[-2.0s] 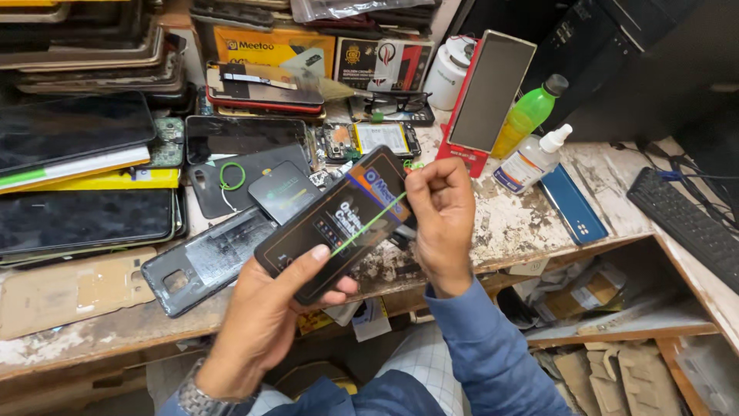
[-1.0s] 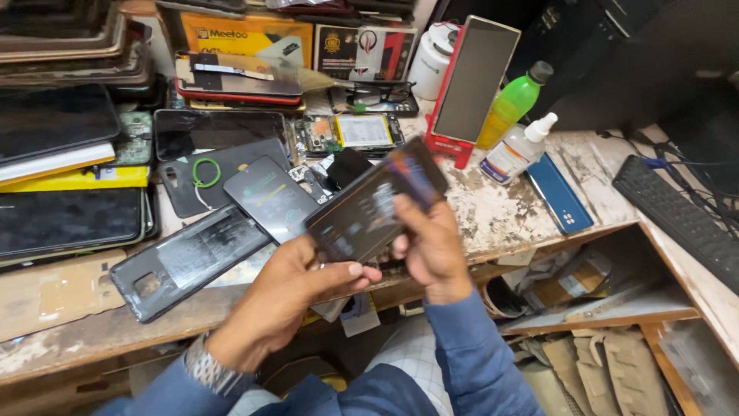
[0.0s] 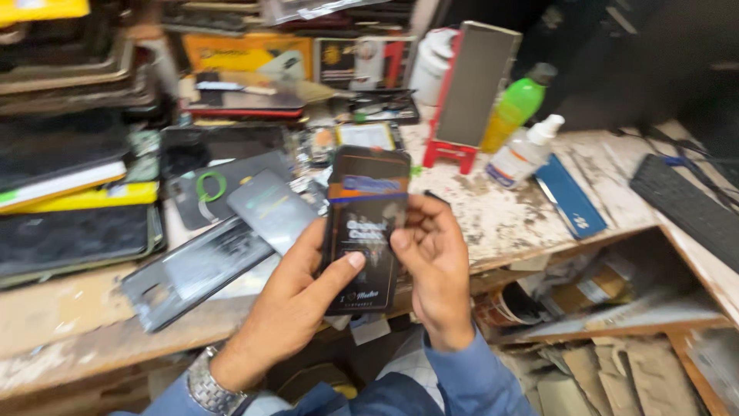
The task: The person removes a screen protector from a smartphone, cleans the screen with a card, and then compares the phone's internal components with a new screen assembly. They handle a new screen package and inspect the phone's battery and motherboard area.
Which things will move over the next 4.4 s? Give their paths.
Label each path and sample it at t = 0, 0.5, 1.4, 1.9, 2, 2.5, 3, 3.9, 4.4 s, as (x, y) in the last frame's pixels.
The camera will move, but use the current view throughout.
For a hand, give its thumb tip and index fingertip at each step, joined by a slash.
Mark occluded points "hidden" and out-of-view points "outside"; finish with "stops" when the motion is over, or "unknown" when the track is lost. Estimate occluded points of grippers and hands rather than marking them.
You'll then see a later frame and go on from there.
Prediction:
black Redmi smartphone: (365, 229) (278, 228) (306, 268) (309, 274) (303, 271) (266, 253) (209, 241) (271, 280) (275, 290)
printed Meetoo screen film: (366, 228) (280, 227) (308, 266) (307, 275) (297, 277) (279, 284) (376, 374) (468, 191) (468, 191)
left hand: (357, 257)/(363, 226) (284, 262)/(279, 224) (308, 291)/(303, 252) (311, 300)/(314, 265) (304, 296)/(303, 261) (217, 267)/(264, 233) (151, 256)/(235, 220) (211, 299)/(299, 280) (224, 314)/(305, 292)
right hand: (397, 233)/(408, 199) (345, 277)/(337, 246) (342, 223)/(346, 187) (305, 215)/(307, 208) (294, 241)/(295, 235) (308, 305)/(312, 304) (502, 389)/(498, 366) (318, 286)/(303, 249) (327, 274)/(316, 268)

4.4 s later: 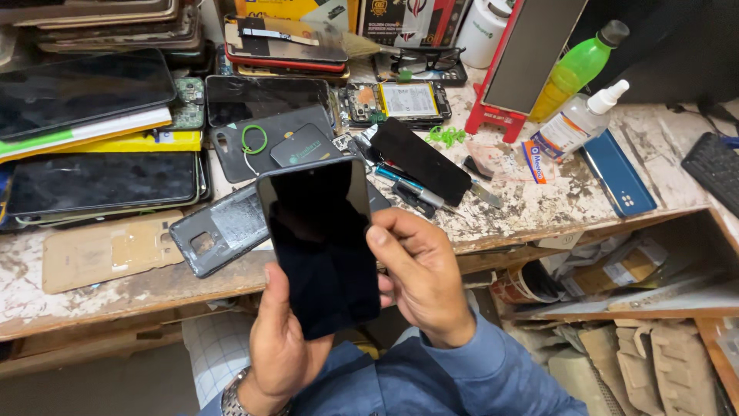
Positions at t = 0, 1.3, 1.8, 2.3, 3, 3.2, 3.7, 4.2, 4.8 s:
black Redmi smartphone: (320, 246) (315, 248) (320, 255) (330, 263) (346, 268) (351, 269) (345, 268) (343, 254) (340, 275)
left hand: (271, 264)/(349, 251) (262, 266)/(350, 255) (268, 266)/(355, 254) (278, 275)/(343, 243) (298, 267)/(362, 251) (287, 260)/(370, 252) (277, 257)/(361, 237) (283, 258)/(351, 230) (357, 303)/(355, 240)
right hand: (372, 235)/(360, 229) (365, 228)/(359, 235) (362, 204)/(353, 208) (373, 180)/(372, 191) (364, 198)/(345, 187) (348, 200)/(339, 193) (333, 200)/(332, 173) (319, 266)/(334, 146) (371, 249)/(363, 229)

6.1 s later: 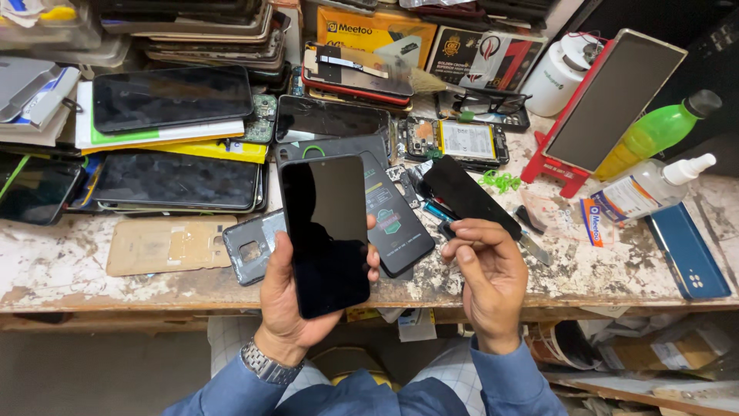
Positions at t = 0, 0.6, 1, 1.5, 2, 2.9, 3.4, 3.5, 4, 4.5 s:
left hand: (274, 232)/(347, 203) (278, 228)/(350, 203) (276, 229)/(342, 200) (269, 228)/(330, 194) (275, 230)/(349, 206) (268, 241)/(350, 215) (266, 241)/(351, 214) (266, 241)/(351, 213) (265, 233)/(340, 204) (266, 228)/(342, 205)
right hand: (462, 249)/(465, 235) (462, 244)/(463, 232) (458, 240)/(461, 232) (443, 242)/(445, 231) (447, 245)/(453, 231) (447, 251)/(450, 239) (446, 248)/(450, 238) (446, 248)/(450, 236) (447, 253)/(451, 241) (446, 255)/(450, 244)

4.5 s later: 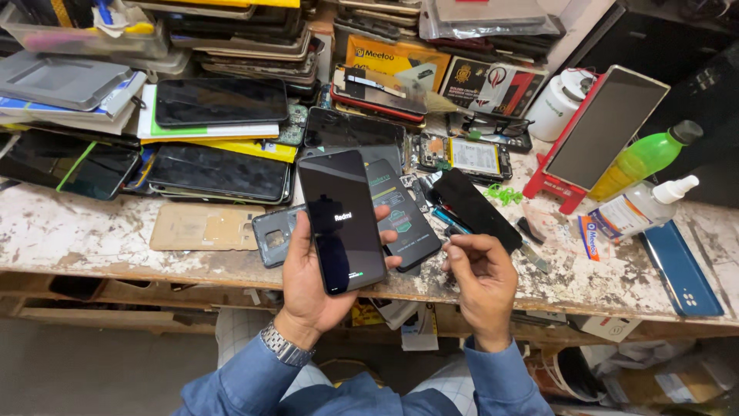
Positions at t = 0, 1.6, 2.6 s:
black Redmi smartphone: (342, 221) (354, 233) hidden
left hand: (298, 211)/(363, 196) (306, 218)/(383, 210) unknown
right hand: (453, 251)/(457, 241) (453, 249)/(457, 240) (401, 226)/(405, 218)

